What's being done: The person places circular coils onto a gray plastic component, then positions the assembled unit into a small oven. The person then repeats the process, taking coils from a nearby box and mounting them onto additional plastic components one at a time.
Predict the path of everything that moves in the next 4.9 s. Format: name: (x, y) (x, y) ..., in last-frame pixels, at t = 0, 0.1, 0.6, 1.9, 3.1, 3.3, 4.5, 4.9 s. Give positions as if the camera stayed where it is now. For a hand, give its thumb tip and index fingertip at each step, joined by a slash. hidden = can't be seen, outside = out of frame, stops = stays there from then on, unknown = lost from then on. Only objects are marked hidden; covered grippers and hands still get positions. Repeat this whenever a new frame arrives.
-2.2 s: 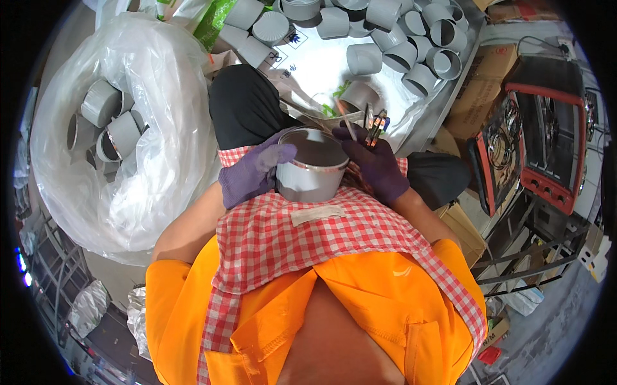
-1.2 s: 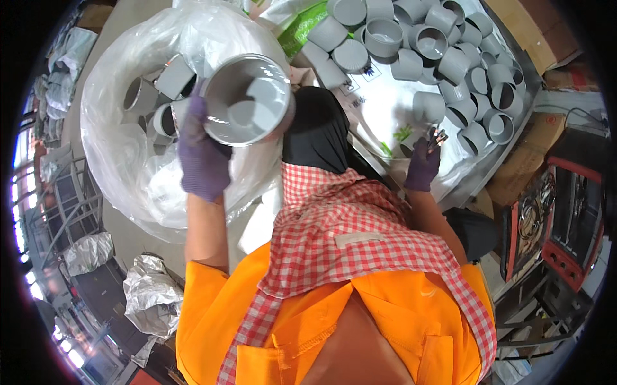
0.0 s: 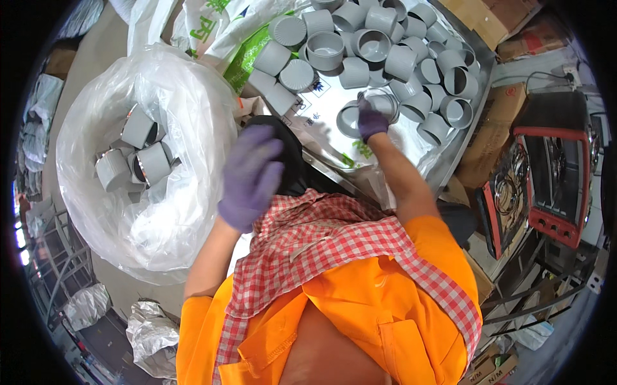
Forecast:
gray plastic cup: (352, 119) (352, 120) (320, 220) (336, 218) (126, 131) stops
gray plastic cup: (384, 105) (384, 105) (384, 105) (384, 105) (347, 169) (323, 226) (338, 212) (340, 225)
bunch of shiny metal rings: (382, 106) (389, 104) (353, 170) (364, 177) (377, 128) (361, 167) (385, 185) (351, 177)
left hand: (277, 163)/(278, 142) (326, 169)/(335, 150) (317, 199)/(308, 167) (321, 202)/(333, 193) (344, 140)/(360, 114) (340, 164)/(344, 149) (321, 204)/(339, 186) (321, 208)/(333, 198)
right hand: (364, 115)/(362, 98) (367, 117)/(370, 102) (337, 205)/(329, 196) (360, 187)/(345, 185) (364, 162)/(359, 154) (357, 215)/(344, 208) (376, 193)/(364, 184) (357, 184)/(340, 183)

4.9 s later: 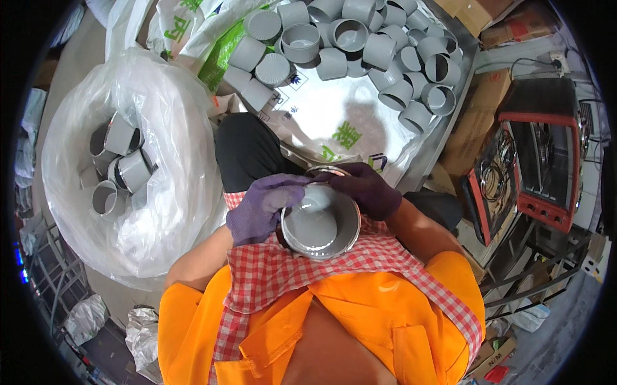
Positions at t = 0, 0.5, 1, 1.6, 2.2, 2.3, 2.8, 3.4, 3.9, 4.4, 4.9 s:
gray plastic cup: (320, 220) (93, 172) (93, 172) (93, 172) (93, 172) (93, 172) (93, 172) hidden hidden hidden hidden
gray plastic cup: (349, 36) (351, 30) (319, 73) (300, 228) (305, 229) (307, 227) (323, 225) (75, 165) hidden hidden hidden
gray plastic cup: (301, 42) (301, 42) (301, 42) (301, 42) (301, 42) (301, 42) (301, 42) (303, 52) (309, 211) (304, 218) (335, 225)
bunch of shiny metal rings: (326, 172) (366, 38) (355, 56) (311, 190) (331, 171) (328, 172) (322, 174) (305, 54) hidden hidden hidden
left hand: (297, 207)/(308, 195) (103, 194)/(78, 180) (275, 139)/(274, 113) (282, 193)/(290, 182) (294, 201)/(303, 185) (294, 199)/(311, 190) (301, 216)/(312, 199) (117, 204)/(96, 189) (296, 183)/(306, 174) (291, 194)/(305, 177) (325, 210)/(333, 196)
right hand: (332, 179)/(315, 179) (342, 44)/(345, 41) (345, 83)/(345, 82) (331, 206)/(324, 204) (331, 205)/(326, 192) (332, 204)/(328, 189) (327, 180)/(317, 183) (301, 69)/(301, 62) (312, 198)/(305, 190) (317, 211)/(312, 197) (353, 198)/(341, 187)

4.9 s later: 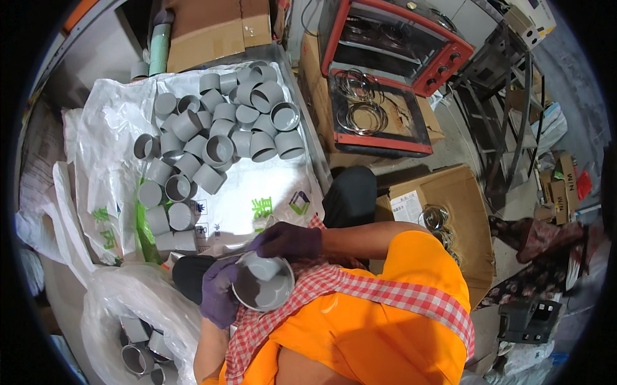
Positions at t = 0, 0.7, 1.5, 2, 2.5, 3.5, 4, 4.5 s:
gray plastic cup: (263, 281) (128, 310) hidden hidden hidden hidden hidden hidden
bunch of shiny metal rings: hidden hidden hidden (397, 56) (450, 108) (374, 81) (401, 68) (421, 62)
bunch of shiny metal rings: (358, 87) (358, 87) (358, 87) (358, 87) (358, 87) (347, 81) (382, 64) (397, 42)
left hand: (245, 278)/(244, 265) (122, 325)/(111, 313) (176, 280)/(163, 281) (182, 264)/(172, 267) (185, 262)/(175, 259) (182, 268)/(170, 266) stops
right hand: (261, 254)/(252, 254) (301, 151)/(293, 143) (385, 37)/(388, 29) (390, 51)/(395, 51) (420, 91)/(423, 81) (345, 101)/(355, 90) (380, 80)/(382, 79) (393, 52)/(402, 51)

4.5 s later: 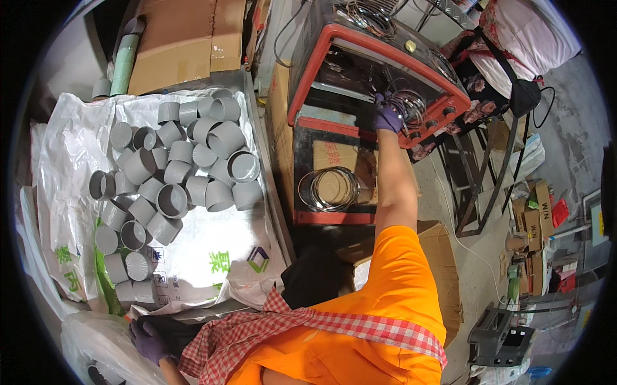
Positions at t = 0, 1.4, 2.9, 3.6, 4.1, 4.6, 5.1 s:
gray plastic cup: (164, 229) (164, 229) (223, 360) (221, 350) (119, 384) hidden hidden
gray plastic cup: (141, 265) (141, 265) (141, 265) (141, 265) (141, 265) (142, 281) (194, 373)
bunch of shiny metal rings: (408, 108) (237, 188) (217, 331) (203, 324) (134, 275) (149, 262) (192, 313)
left hand: (143, 326)/(132, 321) (152, 326)/(140, 320) (194, 367)/(191, 354) (194, 380)/(183, 354) unknown
right hand: (376, 94)/(387, 93) (220, 215)/(215, 204) (218, 362)/(213, 356) (202, 341)/(196, 337) (130, 303)/(135, 292) (147, 281)/(147, 275) (202, 348)/(199, 342)

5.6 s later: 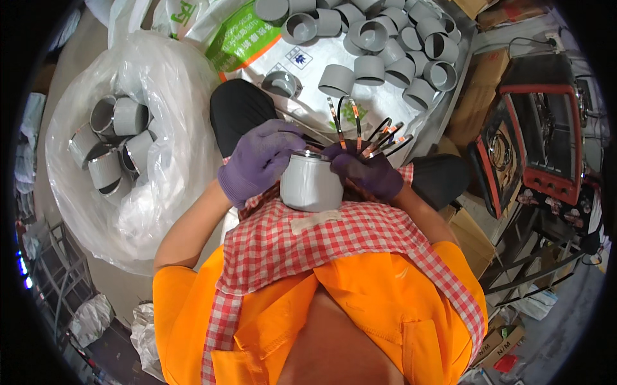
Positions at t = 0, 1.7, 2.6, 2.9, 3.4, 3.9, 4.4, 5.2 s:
gray plastic cup: (311, 181) (102, 207) stops
gray plastic cup: (336, 80) (337, 74) (309, 180) (311, 181) (318, 188) (245, 137) (106, 146) (106, 146)
gray plastic cup: (281, 86) (281, 86) (281, 86) (281, 86) (281, 86) (281, 86) (296, 73) (305, 180)
bunch of shiny metal rings: (368, 132) (370, 80) (375, 134) (374, 144) (325, 128) (309, 69) (321, 65) (345, 134)
left hand: (292, 155)/(299, 140) (214, 127)/(211, 98) (288, 154)/(300, 146) (290, 153)/(312, 151) (294, 157)/(305, 146) (190, 127)/(194, 114) (201, 130)/(190, 97) (289, 150)/(295, 136)
right hand: (334, 162)/(324, 156) (346, 71)/(346, 72) (339, 159)/(330, 150) (345, 164)/(335, 156) (339, 144)/(319, 144) (304, 79)/(299, 91) (305, 83)/(307, 81) (328, 162)/(316, 155)

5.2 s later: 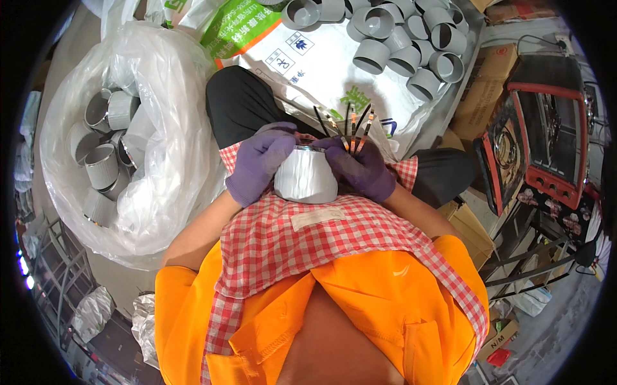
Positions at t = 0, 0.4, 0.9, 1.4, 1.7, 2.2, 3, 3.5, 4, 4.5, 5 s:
gray plastic cup: (306, 173) (320, 164) (329, 191) (151, 117) (80, 139) (80, 139) (80, 139) (80, 139) hidden hidden hidden
gray plastic cup: (371, 56) (371, 56) (371, 56) (371, 56) (372, 59) (329, 156) (326, 164) (333, 178) (84, 116) hidden hidden
gray plastic cup: (377, 22) (377, 22) (377, 22) (377, 22) (377, 22) (377, 22) (377, 22) (377, 22) (381, 30) (310, 145) (305, 174)
bunch of shiny metal rings: (349, 127) (376, 126) (339, 120) (396, 89) (365, 85) (362, 99) (391, 135) (347, 112) (390, 40) (359, 83) (362, 127)
left hand: (289, 143)/(296, 128) (298, 140)/(318, 130) (310, 162)/(321, 146) (140, 110)/(136, 87) (149, 113)/(130, 90) (330, 102)/(345, 88) (306, 152)/(323, 144) (316, 168)/(326, 144) (88, 150)/(66, 140) (324, 88)/(344, 63) (287, 143)/(295, 137)
right hand: (330, 156)/(318, 148) (355, 139)/(341, 129) (350, 150)/(331, 141) (388, 74)/(380, 72) (372, 66)/(375, 67) (349, 140)/(334, 127) (360, 148)/(348, 142) (348, 140)/(338, 140) (363, 27)/(365, 29) (341, 123)/(334, 122) (330, 157)/(318, 150)

